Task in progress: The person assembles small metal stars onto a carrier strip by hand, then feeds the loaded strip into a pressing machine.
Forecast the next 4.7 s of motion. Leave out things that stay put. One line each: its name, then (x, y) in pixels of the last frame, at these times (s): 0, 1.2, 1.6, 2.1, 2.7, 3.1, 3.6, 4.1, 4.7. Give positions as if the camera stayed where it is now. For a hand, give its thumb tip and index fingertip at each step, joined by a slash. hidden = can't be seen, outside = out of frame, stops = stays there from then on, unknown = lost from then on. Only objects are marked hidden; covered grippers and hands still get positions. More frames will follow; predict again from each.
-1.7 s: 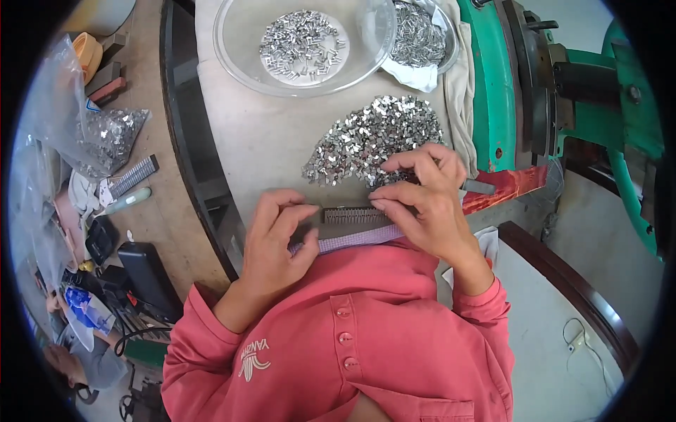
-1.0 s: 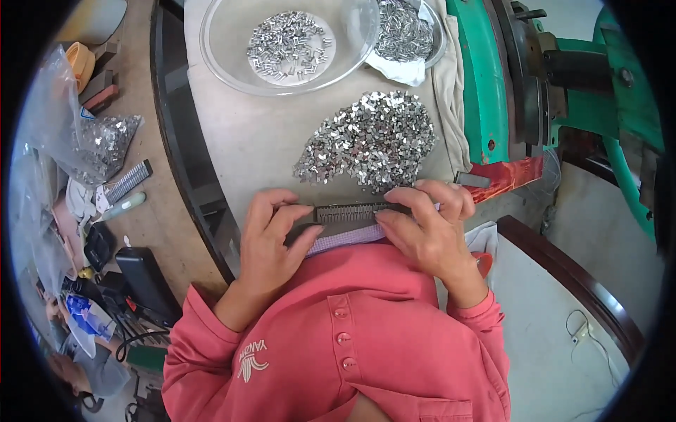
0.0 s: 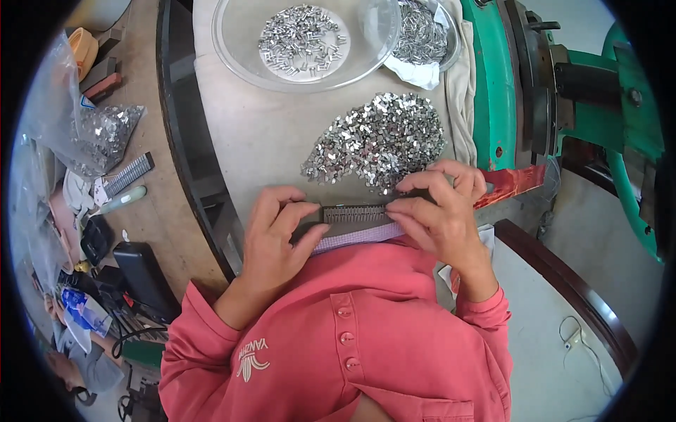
left hand: (319, 231)/(310, 208) (317, 232)/(308, 207) (317, 232)/(307, 208) (318, 231)/(309, 208) (320, 229)/(310, 210) (319, 229)/(310, 209) (314, 234)/(309, 217) (309, 237)/(302, 219) (314, 239)/(312, 225)
right hand: (398, 218)/(397, 208) (388, 212)/(387, 201) (395, 224)/(395, 218) (394, 224)/(389, 216) (403, 229)/(400, 219) (399, 229)/(395, 224) (396, 227)/(401, 214) (384, 207)/(373, 201) (385, 213)/(375, 208)

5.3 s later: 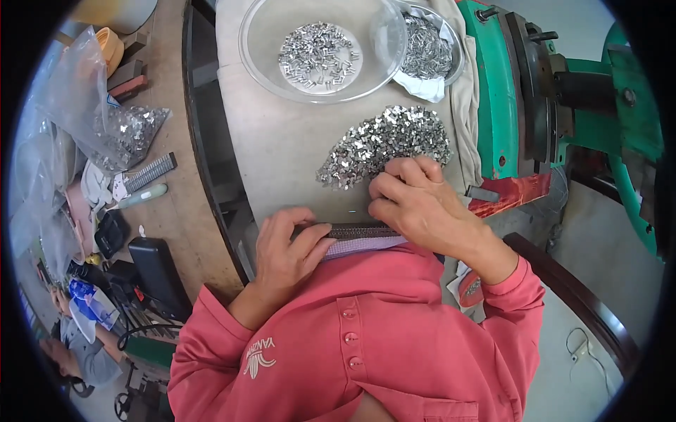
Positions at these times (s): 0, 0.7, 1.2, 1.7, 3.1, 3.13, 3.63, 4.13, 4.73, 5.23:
left hand: (325, 243)/(323, 228) (332, 241)/(328, 225) (331, 239)/(325, 224) (345, 215)/(345, 209) (328, 204)/(335, 192) (328, 204)/(335, 192) (332, 203)/(344, 185) (375, 205)/(380, 163) (315, 220)/(320, 192) (310, 239)/(314, 222)
right hand: (386, 218)/(386, 214) (384, 213)/(385, 208) (376, 211)/(371, 207) (380, 207)/(379, 201) (381, 222)/(383, 215) (380, 222)/(382, 215) (377, 223)/(379, 215) (394, 203)/(393, 193) (403, 218)/(404, 211) (398, 221)/(400, 214)

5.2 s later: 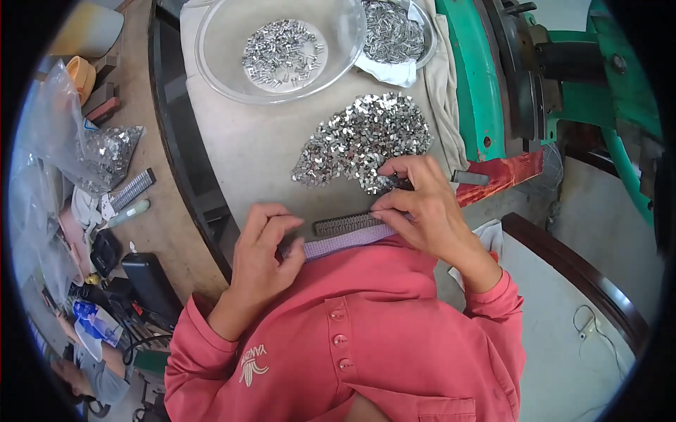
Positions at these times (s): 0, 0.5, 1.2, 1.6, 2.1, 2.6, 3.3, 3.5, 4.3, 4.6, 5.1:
left hand: (294, 239)/(296, 222) (311, 243)/(304, 224) (302, 235)/(297, 218) (312, 234)/(305, 219) (312, 233)/(304, 215) (308, 236)/(299, 212) (314, 236)/(302, 213) (332, 243)/(324, 215) (336, 229)/(335, 221) (299, 230)/(290, 219) (308, 236)/(296, 217)
right hand: (382, 214)/(383, 206) (419, 160)/(420, 151) (404, 44)/(405, 42) (373, 54)/(373, 49) (359, 36)/(359, 37) (384, 42)/(387, 39) (416, 193)/(419, 192) (407, 204)/(407, 198) (409, 198)/(414, 191) (403, 202)/(405, 195) (390, 211)/(394, 204)

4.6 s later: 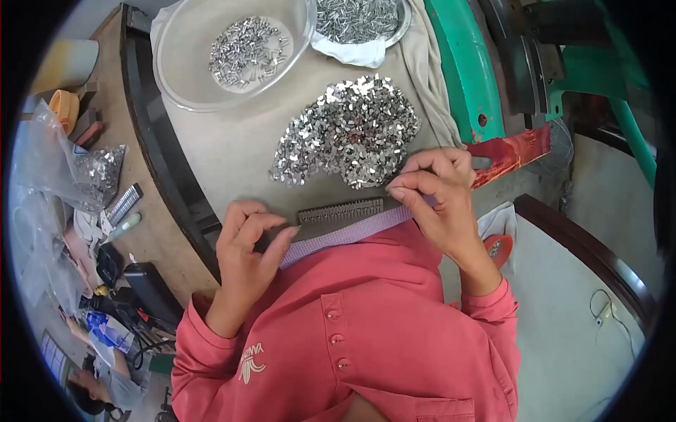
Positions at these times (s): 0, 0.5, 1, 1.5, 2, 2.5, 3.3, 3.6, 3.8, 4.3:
dark slotted carrier strip: (340, 210) (340, 210) (340, 210) (340, 210) (339, 213) (342, 215) (339, 213) (329, 227) (330, 227) (331, 210)
flat gray metal bar: (480, 162) (480, 162) (480, 162) (474, 162) (469, 161) (464, 161) (399, 213) (327, 220) stops
left hand: (288, 231)/(277, 221) (298, 236)/(283, 218) (298, 234)/(283, 217) (297, 239)/(283, 222) (298, 234)/(288, 216) (300, 231)/(292, 220) (291, 225)/(283, 218) (290, 219)/(281, 224) (300, 223)/(289, 224) (304, 228)/(293, 227)
right hand: (394, 195)/(396, 187) (382, 205)/(385, 198) (385, 204)/(387, 195) (399, 135)/(404, 124) (451, 153)/(453, 141) (470, 176)/(478, 154) (427, 222)/(433, 201) (369, 223)/(364, 205) (367, 221)/(362, 202) (371, 223)/(369, 201)

